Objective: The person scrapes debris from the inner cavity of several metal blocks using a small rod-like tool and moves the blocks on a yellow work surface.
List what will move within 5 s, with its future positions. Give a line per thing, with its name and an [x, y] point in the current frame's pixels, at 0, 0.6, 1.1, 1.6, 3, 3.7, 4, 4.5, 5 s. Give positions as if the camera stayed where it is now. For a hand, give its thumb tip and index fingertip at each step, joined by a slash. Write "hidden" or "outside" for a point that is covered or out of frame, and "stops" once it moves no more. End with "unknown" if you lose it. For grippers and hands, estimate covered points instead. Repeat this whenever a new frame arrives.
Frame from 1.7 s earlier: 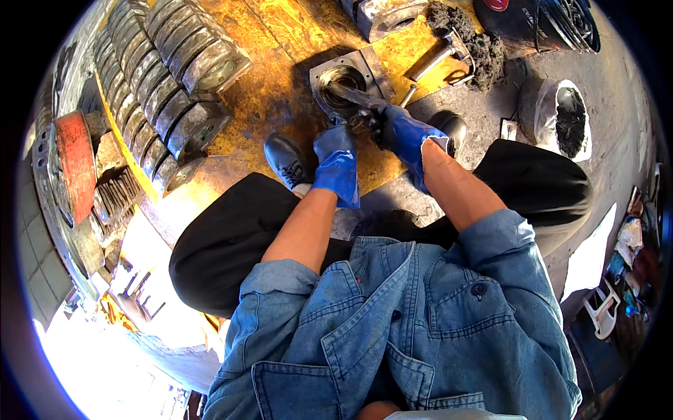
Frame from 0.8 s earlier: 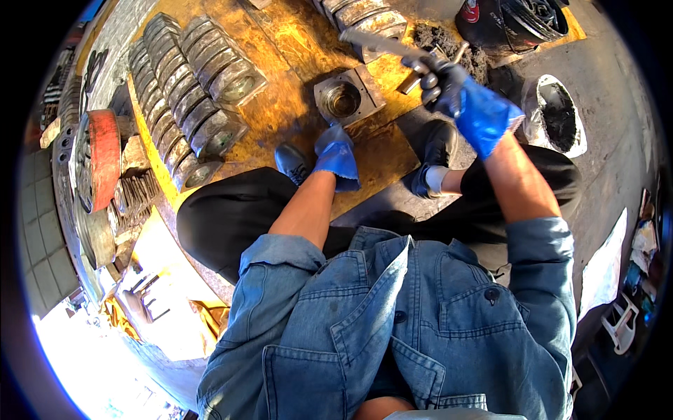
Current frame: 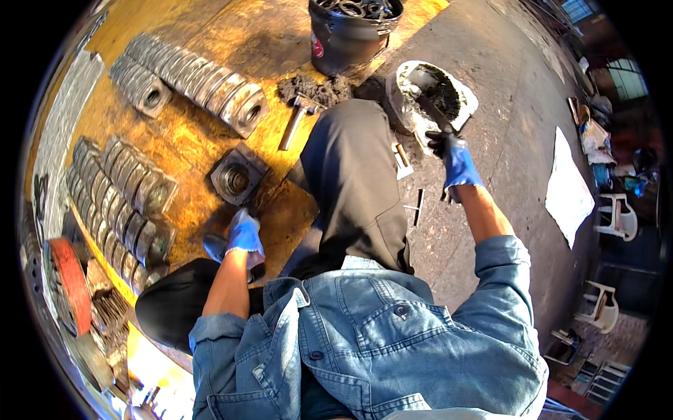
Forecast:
square metal block with round bore: [238, 176] [238, 176] [238, 176] [238, 176] [244, 175] [164, 200] stops
flat metal scraper with rod: [434, 119] [434, 146] [454, 157] [492, 148] [209, 49] [211, 44] [238, 53] [214, 68] [199, 84]
left hand: [253, 216]/[251, 211] [256, 220]/[256, 215] [259, 208]/[257, 207] [254, 193]/[252, 197] [238, 192]/[240, 192] [174, 192]/[174, 193] [175, 182]/[183, 178] [166, 183]/[168, 187] [160, 198]/[167, 195]
right hand: [445, 122]/[434, 123] [440, 168]/[438, 152] [456, 161]/[454, 160] [487, 149]/[479, 138] [250, 32]/[235, 39] [247, 31]/[232, 41] [257, 37]/[247, 48] [245, 49]/[238, 61] [221, 71]/[220, 81]

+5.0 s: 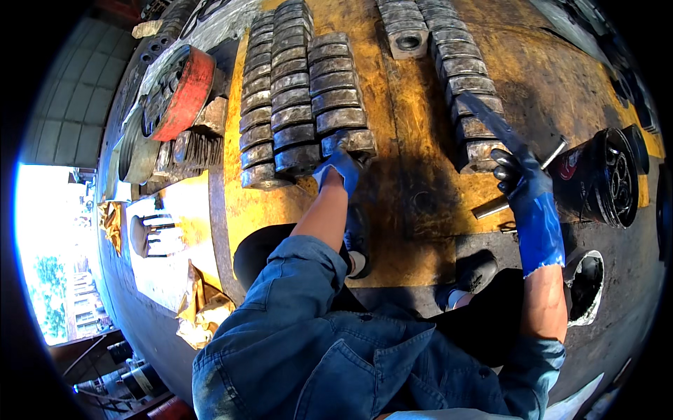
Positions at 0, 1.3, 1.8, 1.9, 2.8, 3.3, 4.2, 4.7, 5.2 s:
square metal block with round bore: [408, 42] [408, 42] [408, 42] [408, 42] [408, 42] [408, 42] [417, 32] [418, 39] [425, 96]
flat metal scraper with rod: [492, 124] [402, 168] [504, 126] [501, 125] [492, 110] [492, 109] [498, 104] [497, 104] [490, 105]
left hand: [344, 140]/[351, 142] [339, 136]/[346, 139] [352, 122]/[326, 110] [356, 120]/[329, 108] [355, 123]/[336, 100] [358, 121]/[346, 114] [402, 33]/[409, 34] [390, 39]/[403, 37] [392, 124]/[407, 119]
right hand: [521, 146]/[508, 145] [417, 172]/[416, 178] [493, 124]/[499, 113] [497, 126]/[504, 114] [497, 135]/[499, 119] [491, 136]/[497, 118] [496, 132]/[502, 114] [495, 131]/[501, 116] [486, 131]/[494, 114]

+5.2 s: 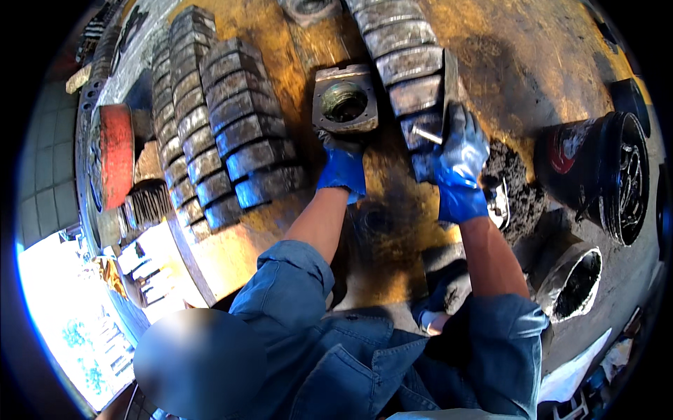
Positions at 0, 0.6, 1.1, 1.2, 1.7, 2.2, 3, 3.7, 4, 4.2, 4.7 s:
square metal block with round bore: [345, 102] [381, 214] [378, 232] [378, 231] [374, 210] [372, 202] [393, 201] [380, 207] [372, 202] [375, 205] [366, 207]
flat metal scraper with rod: [450, 89] [446, 119] [444, 130] [447, 131] [452, 94] [451, 88] [471, 246] [422, 246] [428, 248] [432, 252] [380, 233]
left hand: [320, 134]/[339, 120] [353, 216]/[378, 209] [353, 227]/[379, 219] [354, 228]/[378, 219] [353, 212]/[359, 206] [355, 220]/[344, 216] [373, 208]/[365, 204] [361, 244]/[355, 228] [356, 239]/[354, 223] [359, 240]/[358, 223] [356, 245]/[352, 228]
right hand: [447, 130]/[458, 102] [456, 129]/[458, 107] [449, 137]/[460, 112] [452, 136]/[461, 112] [453, 128]/[459, 106] [451, 127]/[461, 102] [478, 277]/[473, 266] [421, 267]/[421, 256] [435, 271]/[439, 256] [448, 273]/[445, 252] [405, 244]/[405, 236]

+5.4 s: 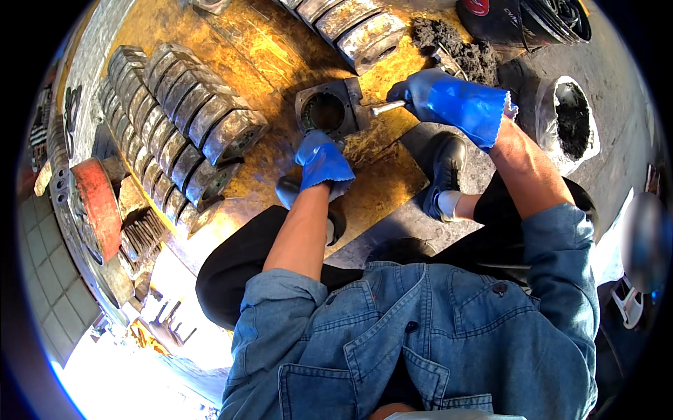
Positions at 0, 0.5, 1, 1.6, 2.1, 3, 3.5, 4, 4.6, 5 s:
flat metal scraper with rod: [381, 106] [371, 95] [369, 93] [394, 96] [394, 95] [399, 96] [377, 95] [372, 102] [364, 152] [358, 140]
right hand: [410, 104]/[394, 100] [390, 99]/[385, 96] [390, 101]/[393, 105] [418, 100]/[399, 93] [426, 95]/[417, 92] [433, 94]/[428, 98] [401, 97]/[393, 97] [393, 110]/[389, 107] [394, 175]/[373, 160] [376, 169]/[369, 148]

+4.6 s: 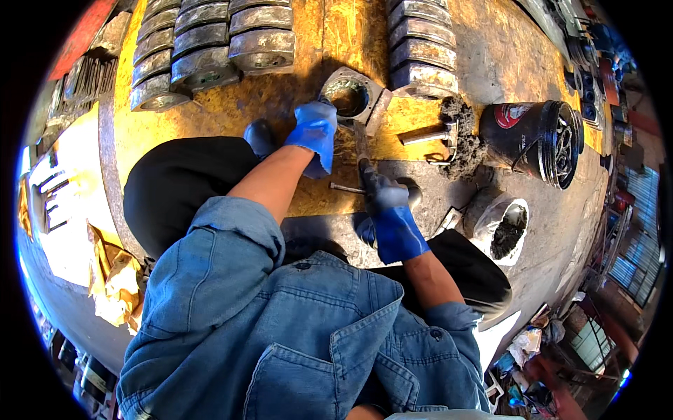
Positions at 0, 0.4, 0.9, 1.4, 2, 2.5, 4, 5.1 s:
square metal block with round bore: [352, 100] [350, 100] [351, 100] [351, 100] [342, 100] [354, 97] [337, 98] [344, 101]
flat metal scraper with rod: [362, 150] [361, 138] [370, 120] [356, 136] [353, 120] [360, 140] [355, 119] [368, 120]
left hand: [327, 117]/[326, 117] [320, 112]/[319, 112] [321, 114]/[318, 114] [317, 118]/[321, 113] [309, 123]/[309, 117] [317, 125]/[321, 117] [309, 125]/[310, 117] [312, 127]/[313, 117]
right hand: [371, 184]/[363, 161] [360, 170]/[363, 150] [362, 153]/[365, 156] [351, 167]/[355, 174] [346, 155]/[347, 160] [355, 173]/[360, 177] [352, 150]/[361, 146] [365, 147]/[366, 139]

